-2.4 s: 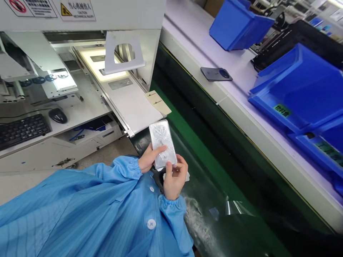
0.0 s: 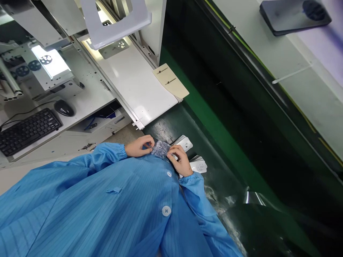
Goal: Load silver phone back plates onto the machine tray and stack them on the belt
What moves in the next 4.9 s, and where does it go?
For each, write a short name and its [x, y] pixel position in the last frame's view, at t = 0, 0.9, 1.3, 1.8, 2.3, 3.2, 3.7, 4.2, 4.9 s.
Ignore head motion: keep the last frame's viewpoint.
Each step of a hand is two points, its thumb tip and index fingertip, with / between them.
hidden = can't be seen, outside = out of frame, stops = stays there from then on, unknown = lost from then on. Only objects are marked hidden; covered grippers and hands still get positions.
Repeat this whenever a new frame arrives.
left hand: [153, 150]/[153, 148] [152, 153]/[153, 154] [160, 148]/[160, 148] [150, 147]/[161, 142] [151, 154]/[160, 148] [159, 166]/[156, 168] [164, 155]/[156, 155] [159, 157]/[157, 156] [158, 150]/[158, 149]
right hand: [167, 154]/[167, 154] [171, 152]/[172, 155] [168, 157]/[159, 152] [156, 158]/[159, 156] [159, 162]/[163, 161] [159, 164]/[162, 169] [172, 155]/[178, 164] [168, 154]/[170, 159] [176, 154]/[174, 148]

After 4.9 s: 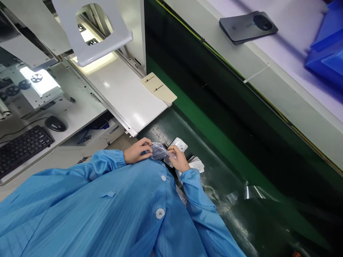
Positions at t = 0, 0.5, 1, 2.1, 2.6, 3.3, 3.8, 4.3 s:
thick stack of silver back plates: [159, 151] [155, 152] [154, 153] [153, 153] [145, 162] [186, 138] [174, 168] [174, 168]
clear plastic wrap: [159, 151] [156, 151] [156, 152] [153, 153] [145, 162] [174, 142] [176, 161] [174, 168]
left hand: [151, 155]/[152, 154] [143, 148]/[147, 147] [154, 143]/[152, 145] [154, 143]/[150, 146] unknown
right hand: [171, 157]/[167, 151] [164, 144]/[163, 150] [163, 146]/[161, 145] [153, 163]/[150, 145] [148, 173]/[145, 152] [198, 133]/[193, 129] [184, 151]/[175, 156] unknown

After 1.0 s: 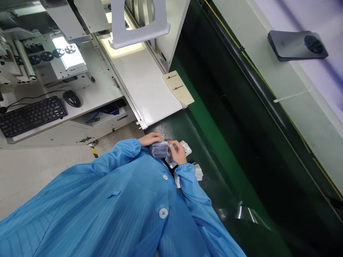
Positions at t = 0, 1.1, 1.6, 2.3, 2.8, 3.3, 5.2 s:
thick stack of silver back plates: [160, 149] [159, 149] [153, 155] [196, 142] [176, 167] [176, 167] [182, 135]
clear plastic wrap: [162, 149] [158, 149] [151, 156] [183, 144] [182, 163] [178, 169] hidden
right hand: [171, 144]/[169, 144] [157, 159]/[157, 140] [152, 167]/[154, 146] [211, 141]/[206, 136] [193, 155]/[181, 157] unknown

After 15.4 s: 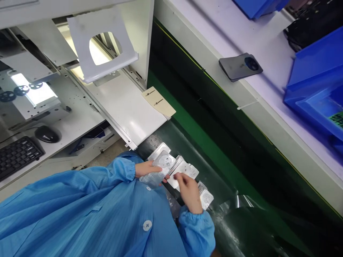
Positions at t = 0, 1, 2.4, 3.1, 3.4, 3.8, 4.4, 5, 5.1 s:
thin pack of silver back plates: [156, 164] [79, 146] [161, 157] [156, 150] [155, 152] [157, 149] [157, 179] [138, 171] [141, 172]
silver phone back plate: [160, 167] [140, 109] [119, 92] stops
silver phone back plate: hidden hidden [173, 176] [165, 156] [167, 154] stops
left hand: [165, 168]/[168, 173] [88, 141]/[99, 144] [158, 165]/[154, 159] [158, 152]/[154, 149] [158, 168]/[159, 174] [156, 158]/[150, 145] [160, 186]/[160, 176] [146, 173]/[150, 170] [148, 175]/[153, 169]
right hand: [174, 169]/[173, 170] [125, 114]/[129, 108] [191, 173]/[186, 174] [172, 150]/[175, 146] [156, 183]/[156, 174] [168, 201]/[167, 201] [167, 175]/[168, 173] [154, 174]/[158, 169] [157, 175]/[160, 171]

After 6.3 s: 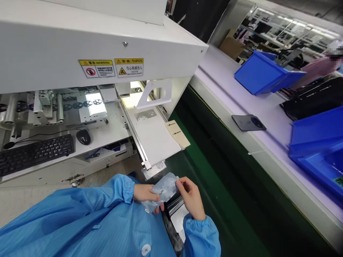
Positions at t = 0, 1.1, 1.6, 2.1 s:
silver phone back plate: [162, 190] [157, 135] [154, 131] [154, 131]
silver phone back plate: hidden [115, 155] [172, 152] [161, 157]
clear plastic sleeve: [160, 193] [113, 162] [137, 173] [133, 169]
left hand: [160, 197]/[160, 206] [119, 157]/[128, 155] [139, 179]/[144, 180] [135, 172]/[139, 174]
right hand: [176, 182]/[176, 186] [147, 134]/[150, 132] [187, 150]/[184, 154] [177, 155]/[175, 155]

